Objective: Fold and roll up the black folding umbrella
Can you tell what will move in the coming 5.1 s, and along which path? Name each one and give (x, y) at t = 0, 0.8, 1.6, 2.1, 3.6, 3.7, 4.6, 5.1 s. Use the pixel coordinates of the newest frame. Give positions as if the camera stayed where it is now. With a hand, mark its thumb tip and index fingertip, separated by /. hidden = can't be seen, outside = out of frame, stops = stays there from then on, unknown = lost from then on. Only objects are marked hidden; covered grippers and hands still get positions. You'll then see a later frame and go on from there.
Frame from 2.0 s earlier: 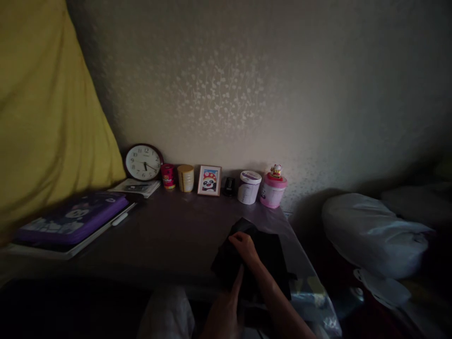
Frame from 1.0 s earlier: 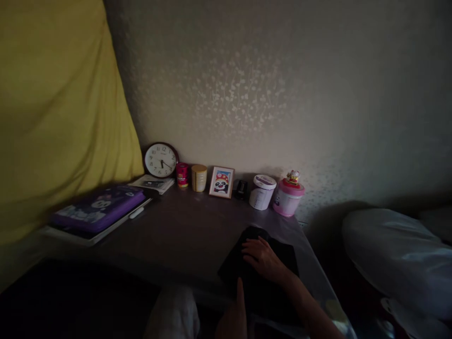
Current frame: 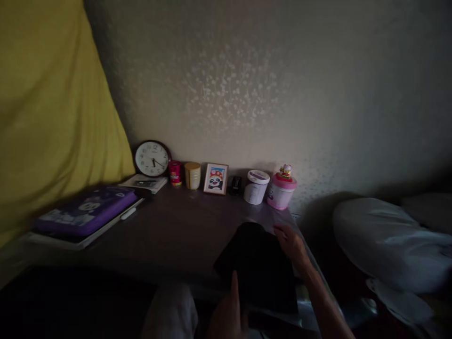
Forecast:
left hand: (244, 315)/(235, 273) (243, 313)/(234, 273) (241, 308)/(233, 274) (240, 311)/(230, 269) (241, 308)/(233, 270) (245, 308)/(239, 282) (244, 308)/(239, 286) (241, 308)/(232, 271)
right hand: (274, 232)/(271, 228) (286, 265)/(285, 257) (234, 240)/(240, 230) (232, 239)/(240, 228) (252, 229)/(249, 222) (243, 241)/(240, 238) (257, 236)/(253, 231) (286, 264)/(285, 261)

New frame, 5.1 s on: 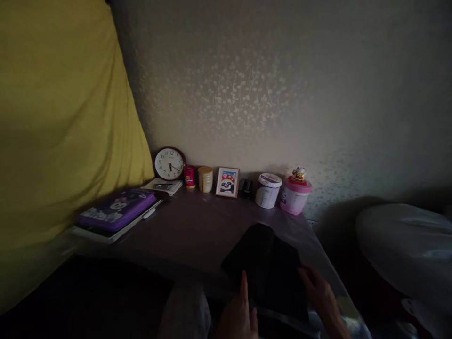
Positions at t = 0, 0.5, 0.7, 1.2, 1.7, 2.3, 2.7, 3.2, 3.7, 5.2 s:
black folding umbrella: (261, 267) (260, 269) (261, 269) (261, 268) (255, 266) stops
right hand: (300, 270)/(299, 267) (299, 273)/(299, 268) (299, 274)/(300, 268) (297, 270)/(294, 271) (277, 241)/(276, 238) (249, 237)/(253, 231) (247, 238)/(250, 231) (254, 254)/(249, 252) (253, 235)/(249, 231) (289, 262)/(288, 265)

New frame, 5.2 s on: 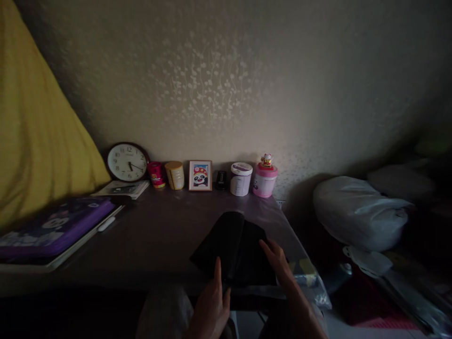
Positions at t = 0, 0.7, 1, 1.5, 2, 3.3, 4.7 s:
right hand: (261, 241)/(261, 243) (258, 229)/(255, 231) (254, 225)/(251, 223) (226, 221)/(230, 216) (223, 223)/(229, 215) (229, 229)/(224, 228) (262, 236)/(259, 237)

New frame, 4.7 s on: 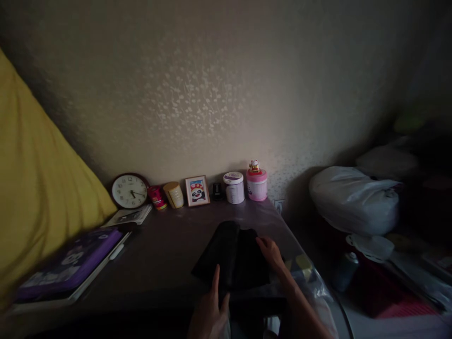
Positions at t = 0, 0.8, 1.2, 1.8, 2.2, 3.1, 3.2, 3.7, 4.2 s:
black folding umbrella: (230, 258) (229, 257) (229, 257) (228, 256) (226, 256) (222, 257) stops
right hand: (258, 239)/(256, 240) (249, 241)/(244, 237) (262, 239)/(259, 237) (254, 247)/(256, 247) (245, 238)/(245, 238) (218, 239)/(222, 231) (217, 239)/(219, 233) (219, 246)/(215, 247) (226, 229)/(223, 226)

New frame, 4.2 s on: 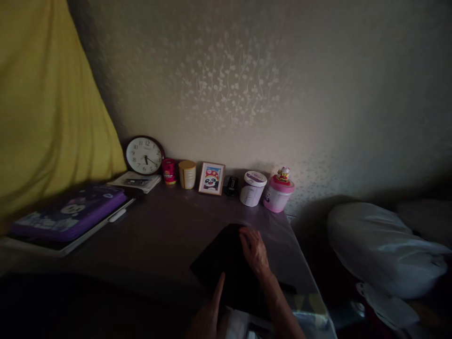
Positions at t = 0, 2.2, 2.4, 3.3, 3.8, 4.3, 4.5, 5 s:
black folding umbrella: (230, 265) (236, 267) stops
right hand: (241, 237)/(237, 233) (268, 275)/(261, 271) (280, 271)/(277, 274) (253, 247)/(251, 241) (229, 245)/(233, 236) (228, 247)/(230, 239) (228, 249)/(227, 241) (236, 264)/(229, 262)

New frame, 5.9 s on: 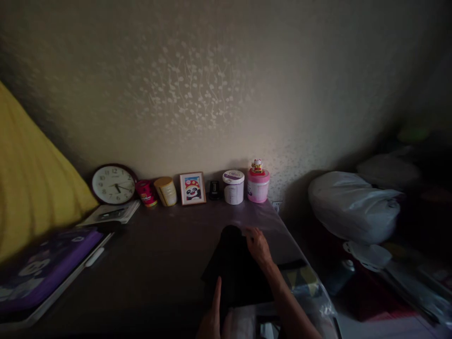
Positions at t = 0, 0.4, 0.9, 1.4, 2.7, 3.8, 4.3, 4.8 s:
right hand: (248, 234)/(244, 229) (261, 245)/(257, 245) (254, 254)/(253, 250) (233, 244)/(236, 236) (222, 263)/(216, 263) (257, 245)/(253, 243) (253, 249)/(250, 246) (252, 254)/(252, 250)

